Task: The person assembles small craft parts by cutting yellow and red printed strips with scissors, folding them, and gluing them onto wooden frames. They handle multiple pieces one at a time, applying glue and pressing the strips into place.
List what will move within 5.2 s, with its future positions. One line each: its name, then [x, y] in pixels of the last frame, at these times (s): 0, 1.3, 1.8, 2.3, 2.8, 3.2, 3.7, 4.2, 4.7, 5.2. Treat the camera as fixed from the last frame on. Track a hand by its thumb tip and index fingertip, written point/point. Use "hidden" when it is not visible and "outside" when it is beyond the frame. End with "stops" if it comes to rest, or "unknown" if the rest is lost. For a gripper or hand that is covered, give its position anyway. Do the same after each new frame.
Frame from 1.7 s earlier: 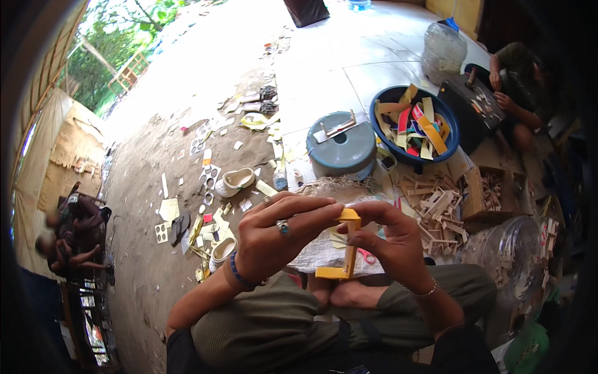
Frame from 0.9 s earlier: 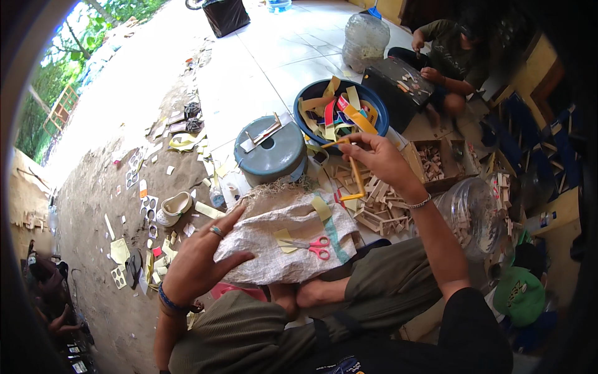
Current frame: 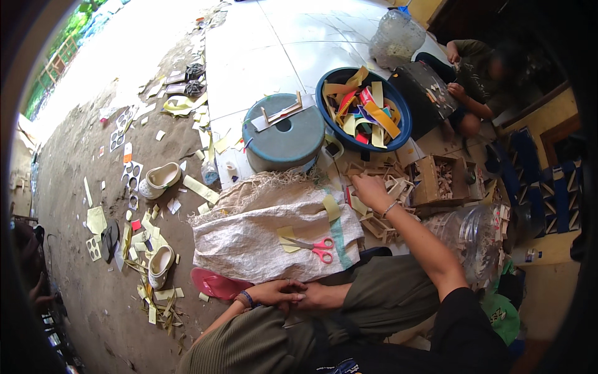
bare wooden U-shaped frame: hidden [318, 197] [249, 231] [208, 231] [196, 237] [192, 246] [242, 250] [275, 272] [282, 279] [289, 282]
small white glue bottle: [232, 171] [232, 171] [232, 171] [232, 171] [233, 165] [253, 194] [341, 223] [391, 254] [387, 249] [394, 262]
left hand: [301, 298]/[305, 290] [307, 221]/[303, 194] [234, 214]/[249, 202] [186, 222]/[200, 205] [175, 233]/[176, 209] [167, 247]/[166, 204] [204, 237]/[222, 200] [253, 256]/[250, 209] [262, 256]/[265, 222] [272, 261]/[277, 239]
right hand: [355, 191]/[356, 182] [373, 196]/[360, 187] [321, 176]/[322, 172] [232, 176]/[241, 153] [226, 168]/[233, 160] [253, 204]/[249, 191] [331, 232]/[331, 201] [366, 260]/[392, 227] [361, 252]/[386, 221] [363, 269]/[387, 234]

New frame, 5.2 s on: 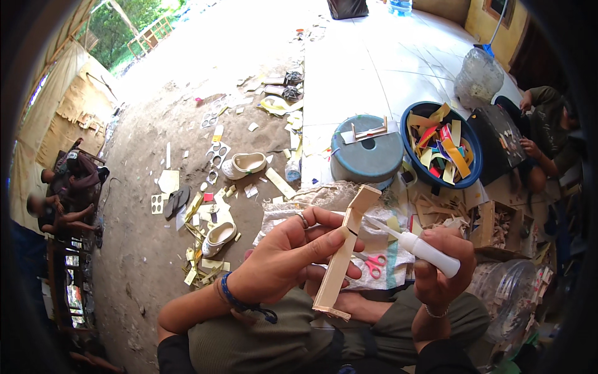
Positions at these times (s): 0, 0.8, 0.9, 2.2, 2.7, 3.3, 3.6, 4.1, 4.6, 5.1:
bare wooden U-shaped frame: [340, 257] [344, 260] [344, 260] [337, 242] [339, 246] [335, 243] [313, 228] [275, 209] [269, 215] [275, 214]
small white glue bottle: [427, 253] [434, 261] [434, 261] [421, 274] [416, 272] [433, 262] [440, 204] [318, 177] stops
left hand: [334, 232]/[342, 222] [341, 237]/[349, 230] [342, 237]/[349, 230] [321, 225]/[325, 187] [325, 227]/[325, 202] [321, 222]/[320, 198] [292, 205]/[300, 184] [255, 196]/[263, 185] [251, 203]/[260, 190] [257, 201]/[266, 189]
right hand: [403, 261]/[429, 235] [412, 274]/[439, 242] [412, 274]/[440, 241] [405, 285]/[418, 262] [396, 285]/[411, 263] [425, 265]/[433, 246] [436, 208]/[439, 194] [314, 180]/[316, 176] [317, 176]/[318, 169] [317, 178]/[320, 168]

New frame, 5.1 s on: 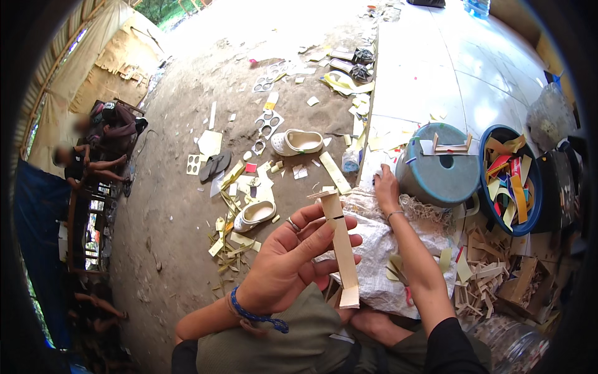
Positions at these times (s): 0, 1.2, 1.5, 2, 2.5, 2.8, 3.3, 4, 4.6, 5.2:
bare wooden U-shaped frame: [342, 245] [411, 291] [357, 271] [366, 250] [394, 288] [398, 320] [406, 321] [398, 332] [402, 333] [399, 314]
red-handled knife: hidden hidden [491, 288] [462, 227] [459, 235] [494, 231] [440, 335] [440, 361] [445, 360] [452, 345]
left hand: [324, 227]/[335, 205] [374, 288]/[392, 259] [340, 273]/[350, 232] [354, 240]/[370, 212] [382, 289]/[398, 256] [390, 318]/[411, 298] [392, 321]/[411, 302] [394, 340]/[415, 319] [396, 346]/[419, 320] [393, 313]/[409, 299]
right hand: [376, 176]/[382, 165] [436, 300]/[418, 277] [368, 306]/[370, 266] [453, 227]/[457, 230] [456, 241]/[464, 240] [488, 240]/[490, 239] [423, 345]/[446, 315] [402, 348]/[442, 338] [404, 344]/[443, 333] [411, 326]/[446, 309]

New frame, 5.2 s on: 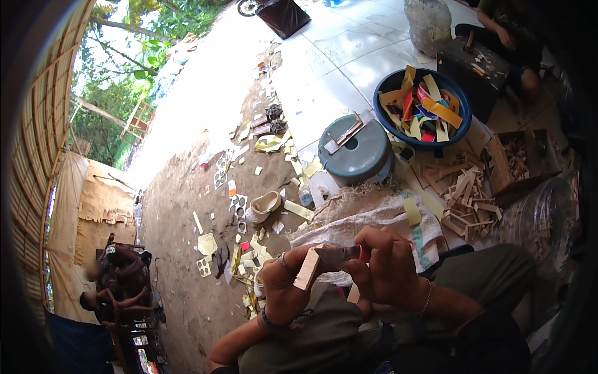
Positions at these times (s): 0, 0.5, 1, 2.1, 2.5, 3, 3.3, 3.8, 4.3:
bare wooden U-shaped frame: [327, 262] [333, 257] [331, 257] [324, 260] [329, 266] [329, 270] [333, 263] [322, 255] [305, 250]
red-handled knife: [353, 253] [354, 244] [355, 253] [383, 197] [361, 273] [359, 271] [376, 224] [372, 246] [365, 229]
left hand: [323, 263]/[325, 248] [319, 255]/[323, 242] [328, 258]/[333, 244] [311, 263]/[314, 251] [331, 275]/[332, 252] [336, 283]/[336, 259] [319, 269]/[324, 249] [305, 254]/[307, 237] [327, 259]/[324, 240]
right hand: [340, 264]/[358, 237] [341, 257]/[361, 229] [344, 264]/[361, 237] [374, 206]/[387, 192] [347, 290]/[366, 254] [346, 279]/[367, 248] [365, 241]/[375, 216] [352, 263]/[349, 259] [363, 231]/[346, 229]

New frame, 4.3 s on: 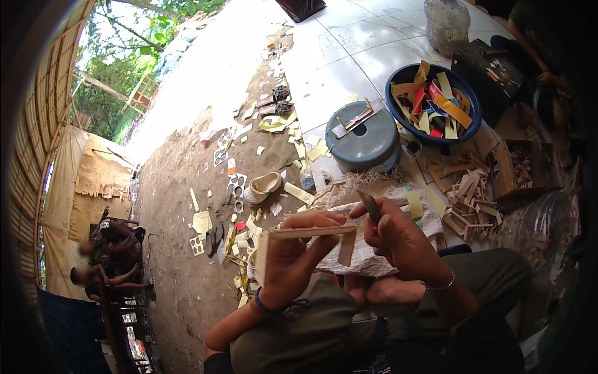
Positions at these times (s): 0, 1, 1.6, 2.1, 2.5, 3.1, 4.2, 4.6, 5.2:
bare wooden U-shaped frame: [311, 232] [291, 242] [292, 241] [291, 245] [278, 242] [286, 250] [263, 213] [270, 208] [277, 213]
red-handled knife: [376, 214] [369, 248] [371, 248] [373, 246] [376, 243] [375, 243] [426, 180] [409, 178] hidden
left hand: [333, 244]/[332, 223] [319, 247]/[310, 232] [320, 249]/[311, 232] [321, 254]/[312, 239] [307, 247]/[296, 230] [317, 253]/[307, 235] [279, 222]/[275, 206] [278, 214]/[284, 201] [276, 219]/[292, 214]
right hand: [372, 217]/[353, 214] [348, 269]/[363, 219] [350, 270]/[365, 218] [350, 257]/[375, 208] [354, 265]/[373, 211] [346, 261]/[370, 212] [425, 178]/[432, 175] [419, 177]/[420, 176] [392, 191]/[396, 187]

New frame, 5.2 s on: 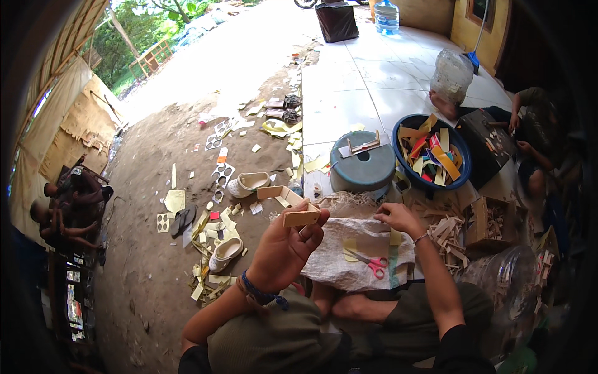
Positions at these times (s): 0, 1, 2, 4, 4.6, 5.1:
bare wooden U-shaped frame: [292, 201] [297, 204] [267, 218] [248, 243] [291, 245] [319, 234]
left hand: [291, 206]/[305, 206] [293, 203]/[314, 185] [252, 230]/[298, 190] [235, 236]/[257, 239] [289, 254]/[293, 236] [320, 245]/[324, 229]
right hand: [377, 218]/[380, 215] [414, 283]/[413, 274] [426, 274]/[427, 268] [409, 332]/[417, 322] [453, 324]/[456, 319] [485, 301]/[476, 306]

